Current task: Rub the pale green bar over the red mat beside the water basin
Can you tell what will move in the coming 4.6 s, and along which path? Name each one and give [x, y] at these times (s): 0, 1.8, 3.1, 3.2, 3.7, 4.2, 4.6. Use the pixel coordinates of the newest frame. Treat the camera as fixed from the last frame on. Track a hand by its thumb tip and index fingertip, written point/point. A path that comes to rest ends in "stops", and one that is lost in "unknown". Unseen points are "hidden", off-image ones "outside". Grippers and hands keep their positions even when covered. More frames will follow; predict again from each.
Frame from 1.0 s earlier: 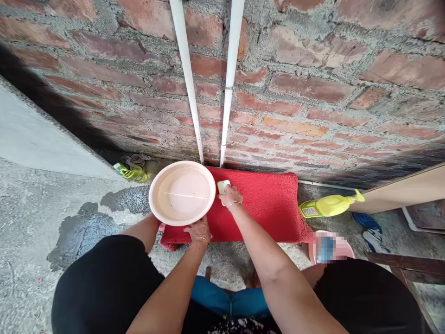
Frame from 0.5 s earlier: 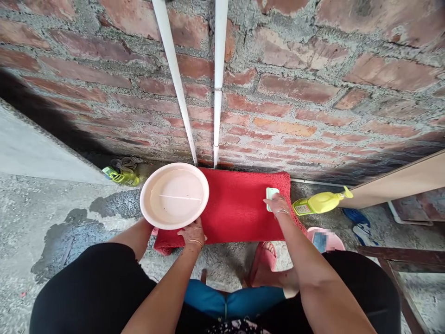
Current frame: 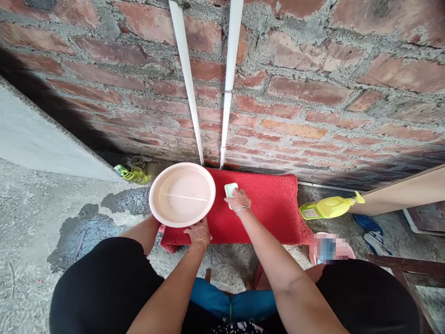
pale green bar: [232, 194] hidden [275, 186] [255, 182] [233, 176] [271, 184] [219, 189]

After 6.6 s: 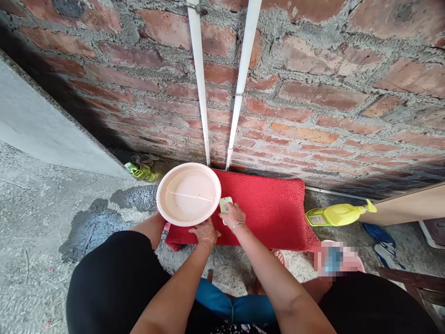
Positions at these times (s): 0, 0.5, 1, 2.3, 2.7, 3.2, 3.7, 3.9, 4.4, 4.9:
pale green bar: [227, 208] [280, 216] [227, 212] [273, 227] [259, 227] [273, 235] [240, 211] [228, 206] [298, 222] [227, 192]
left hand: [218, 235]/[206, 216] [218, 233]/[206, 215] [218, 234]/[206, 215] [218, 234]/[206, 215] [218, 235]/[206, 215] [211, 239]/[207, 214] stops
right hand: [219, 214]/[226, 209] [274, 217]/[281, 218] [222, 221]/[227, 214] [267, 231]/[273, 232] [252, 233]/[259, 231] [267, 241]/[274, 238] [234, 217]/[240, 212] [224, 214]/[229, 206] [290, 222]/[299, 223] [222, 198]/[227, 193]

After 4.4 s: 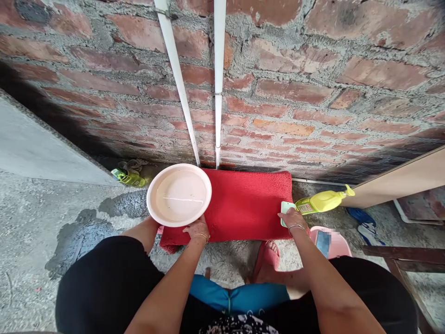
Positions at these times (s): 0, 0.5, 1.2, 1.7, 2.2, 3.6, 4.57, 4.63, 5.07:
pale green bar: [287, 212] [218, 190] [252, 189] [253, 188] [227, 180] [262, 180] [265, 189] [272, 192] [225, 178]
left hand: [204, 236]/[200, 215] [204, 236]/[200, 214] [212, 233]/[201, 213] [213, 228]/[201, 213] stops
right hand: [280, 212]/[288, 213] [213, 197]/[218, 191] [245, 192]/[253, 189] [247, 190]/[254, 187] [221, 185]/[227, 180] [256, 181]/[264, 179] [257, 190]/[264, 190] [263, 190]/[270, 191] [221, 182]/[226, 178]

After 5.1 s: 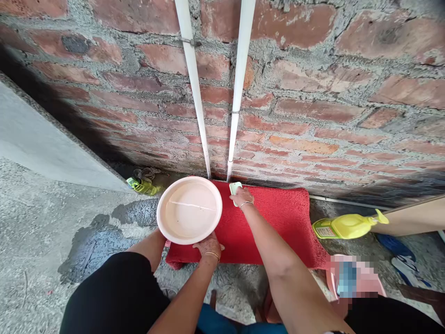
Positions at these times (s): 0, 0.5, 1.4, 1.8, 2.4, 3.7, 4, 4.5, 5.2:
pale green bar: [236, 192] [296, 205] [294, 215] [233, 205] [295, 219] [229, 213] [261, 218] [245, 219] [290, 232]
right hand: [232, 197]/[237, 192] [286, 204]/[296, 203] [284, 212]/[291, 214] [227, 209]/[233, 205] [285, 218]/[292, 220] [225, 221]/[230, 216] [255, 223]/[261, 221] [240, 226]/[246, 222] [281, 232]/[288, 234]

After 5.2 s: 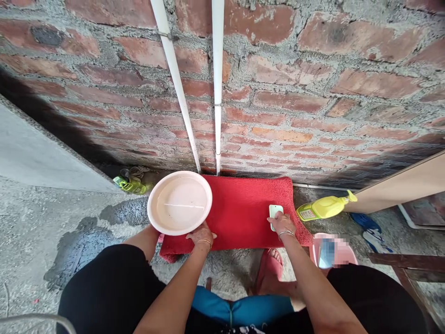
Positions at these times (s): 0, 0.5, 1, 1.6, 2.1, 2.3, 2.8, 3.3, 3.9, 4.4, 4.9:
pale green bar: [276, 216] [234, 218] [266, 217] [258, 204] [237, 194] [217, 193] [280, 201] [218, 187] [266, 190] [222, 181] [287, 190]
right hand: [268, 217]/[274, 218] [231, 227]/[236, 221] [260, 220]/[265, 218] [253, 209]/[258, 205] [234, 200]/[239, 195] [214, 199]/[217, 194] [272, 201]/[279, 200] [217, 194]/[220, 188] [258, 191]/[265, 189] [221, 188]/[224, 182] [277, 190]/[286, 189]

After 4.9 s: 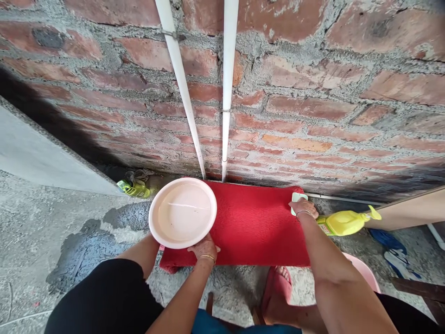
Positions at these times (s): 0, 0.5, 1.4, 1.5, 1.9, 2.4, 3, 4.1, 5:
pale green bar: [298, 202] [219, 198] [228, 207] [222, 207] [280, 216] [229, 215] [290, 226] [300, 240] [290, 247]
left hand: [216, 249]/[205, 231] [216, 250]/[205, 231] [216, 249]/[205, 232] [216, 249]/[204, 232] [216, 249]/[204, 231] [216, 249]/[204, 232] [217, 249]/[204, 231] [208, 247]/[202, 235] [203, 246]/[203, 240]
right hand: [287, 201]/[297, 201] [217, 205]/[220, 200] [222, 213]/[228, 208] [216, 214]/[221, 209] [272, 218]/[279, 218] [223, 220]/[230, 215] [281, 226]/[289, 227] [287, 237]/[296, 238] [285, 253]/[290, 252]

